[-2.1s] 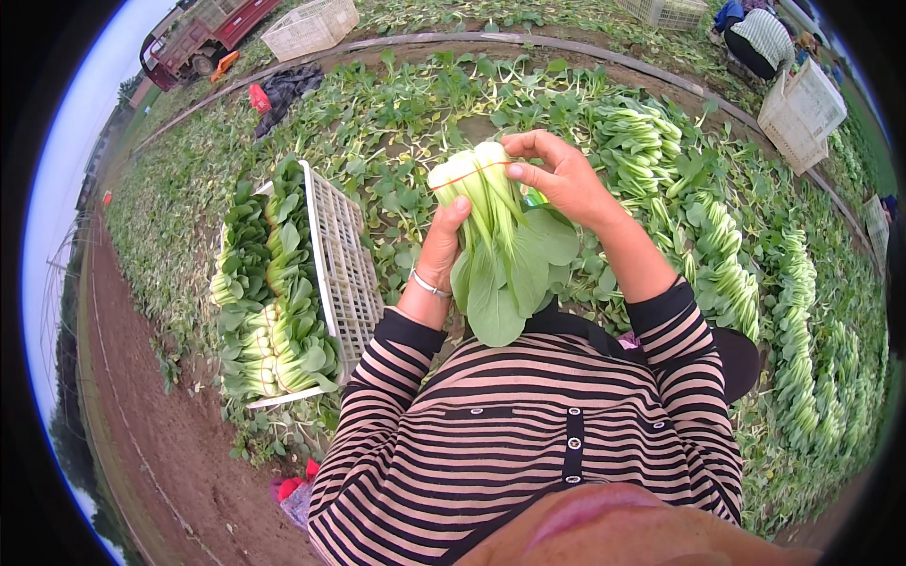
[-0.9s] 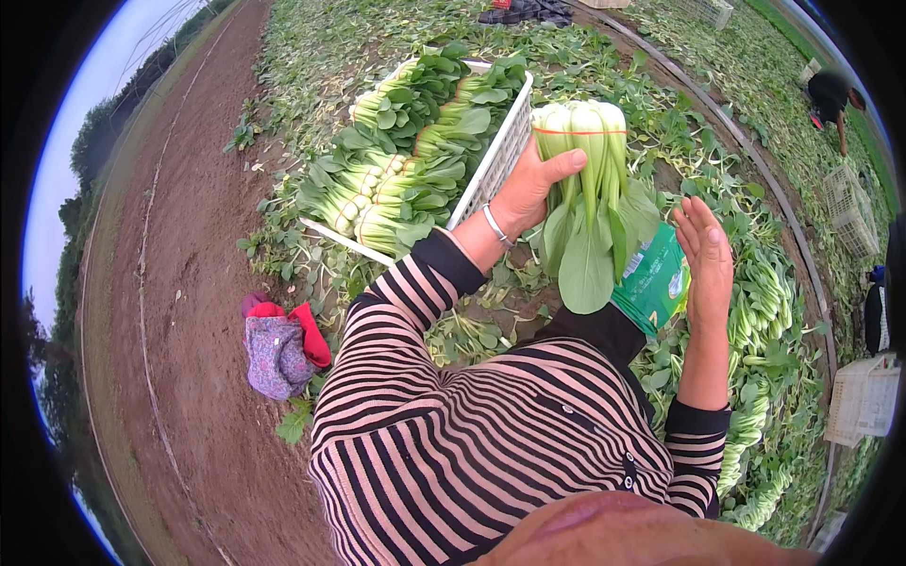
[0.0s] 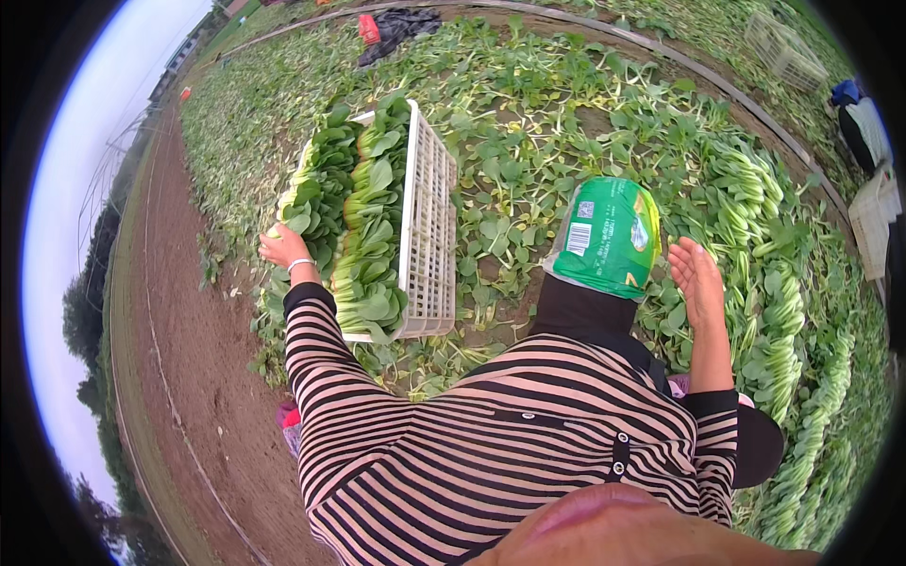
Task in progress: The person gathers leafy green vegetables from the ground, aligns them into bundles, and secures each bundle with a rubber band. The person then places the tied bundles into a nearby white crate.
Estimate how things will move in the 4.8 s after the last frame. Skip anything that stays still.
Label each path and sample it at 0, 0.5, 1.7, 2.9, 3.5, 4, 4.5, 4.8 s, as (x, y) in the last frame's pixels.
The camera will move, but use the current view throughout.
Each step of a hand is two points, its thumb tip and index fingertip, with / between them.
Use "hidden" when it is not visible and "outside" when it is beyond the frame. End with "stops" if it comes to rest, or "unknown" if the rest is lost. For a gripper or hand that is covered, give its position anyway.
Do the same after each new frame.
untied bunch of bok choy: hidden hidden hidden hidden hidden (720, 192) (700, 208) (699, 204)
loose pile of bok choy: (743, 191) (743, 191) (743, 191) (739, 195) (716, 291) stops
left hand: (277, 222)/(261, 233) (661, 148)/(666, 118) (700, 204)/(715, 171) (708, 208)/(716, 193) (656, 299)/(681, 299) (713, 206)/(730, 206) (693, 212)/(710, 204) (702, 214)/(706, 200)
right hand: (698, 244)/(682, 240) (679, 267)/(666, 265) (763, 207)/(768, 208) (756, 204)/(755, 206) (733, 331)/(745, 306) (761, 269)/(760, 271) (745, 232)/(744, 214) (768, 248)/(773, 231)

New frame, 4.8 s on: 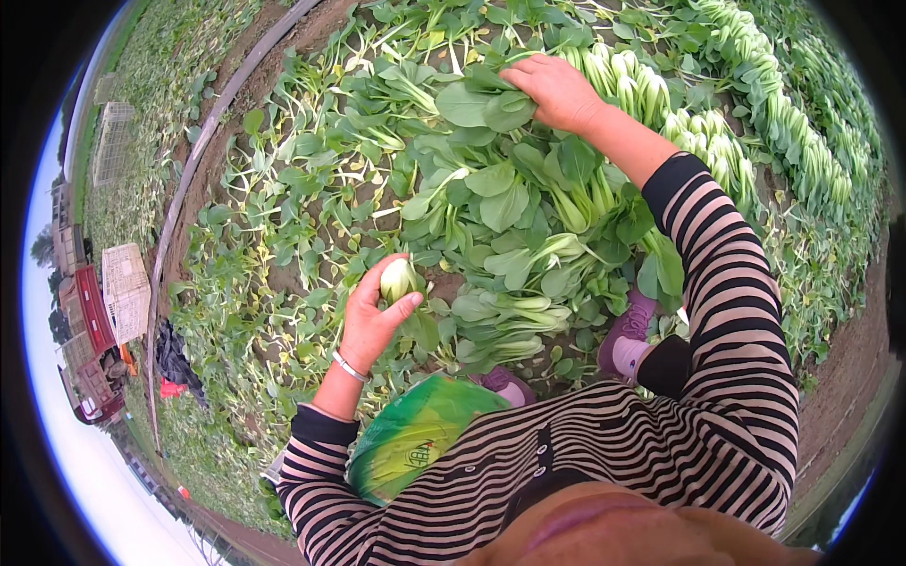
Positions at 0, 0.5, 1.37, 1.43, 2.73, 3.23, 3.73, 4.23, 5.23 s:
untied bunch of bok choy: (403, 286) (462, 417) (487, 370) (484, 367) (509, 397) (490, 397) (477, 382) (488, 382) (485, 399)
left hand: (419, 296)/(403, 253) (471, 410)/(458, 369) (514, 371)/(507, 348) (511, 366)/(505, 344) (534, 392)/(515, 329) (515, 375)/(499, 342) (500, 357)/(483, 313) (477, 361)/(476, 303) (483, 385)/(470, 315)
right hand: (536, 96)/(512, 74) (640, 221)/(646, 183) (630, 205)/(637, 177) (630, 203)/(634, 172) (591, 198)/(606, 191) (652, 195)/(663, 159) (541, 320)/(531, 263) (500, 348)/(487, 302) (595, 168)/(598, 153)

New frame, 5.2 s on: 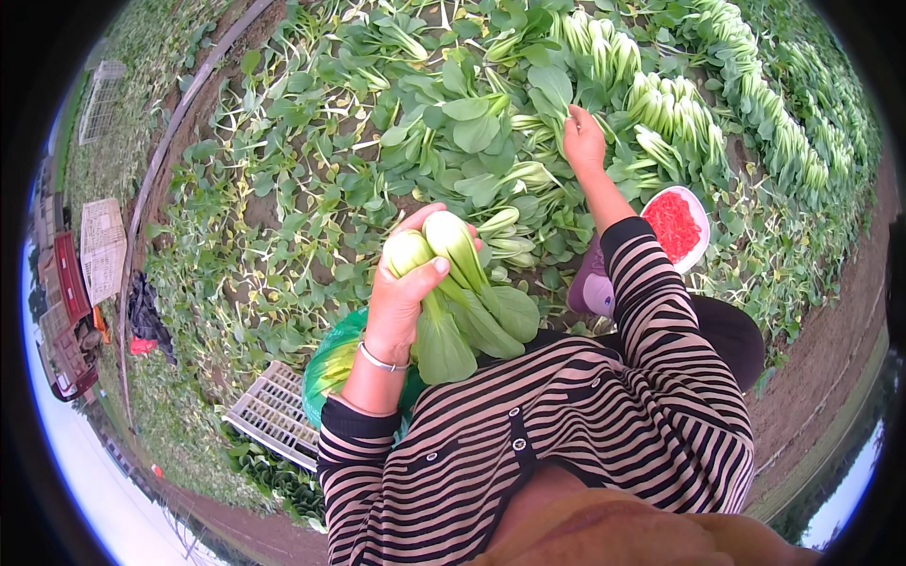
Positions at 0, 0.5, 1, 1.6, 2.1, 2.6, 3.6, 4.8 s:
untied bunch of bok choy: (450, 283) (449, 274) (437, 262) (447, 246) (434, 257) (524, 323) (519, 322) (334, 300)
left hand: (448, 259)/(440, 204) (449, 252)/(440, 203) (428, 223)/(409, 180) (437, 226)/(423, 172) (457, 251)/(418, 178) (546, 366)/(544, 279) (540, 350)/(541, 275) (286, 295)/(284, 207)
right hand: (566, 116)/(570, 104) (492, 98)/(506, 95) (522, 160)/(503, 138) (454, 243)/(462, 181) (469, 247)/(461, 177) (566, 141)/(586, 133) (558, 264)/(543, 212) (491, 267)/(497, 260)

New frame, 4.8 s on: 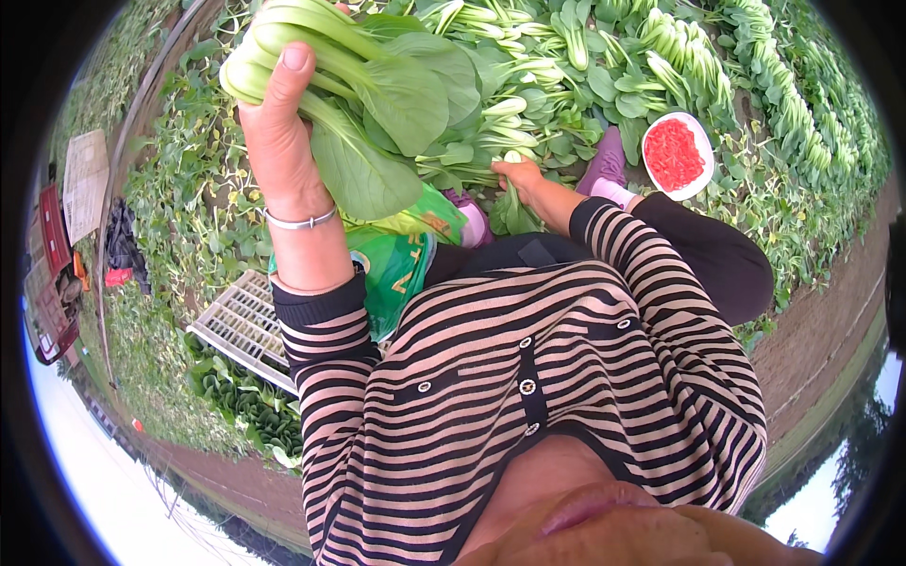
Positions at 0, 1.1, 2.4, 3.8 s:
untied bunch of bok choy: (340, 85) (531, 252) (434, 226) (323, 267)
left hand: (297, 44)/(311, 1) (518, 255)/(533, 148) (458, 228)/(376, 122) (332, 262)/(276, 235)
right hand: (489, 167)/(495, 161) (589, 175)/(570, 91) (493, 211)/(447, 93) (516, 110)/(515, 90)

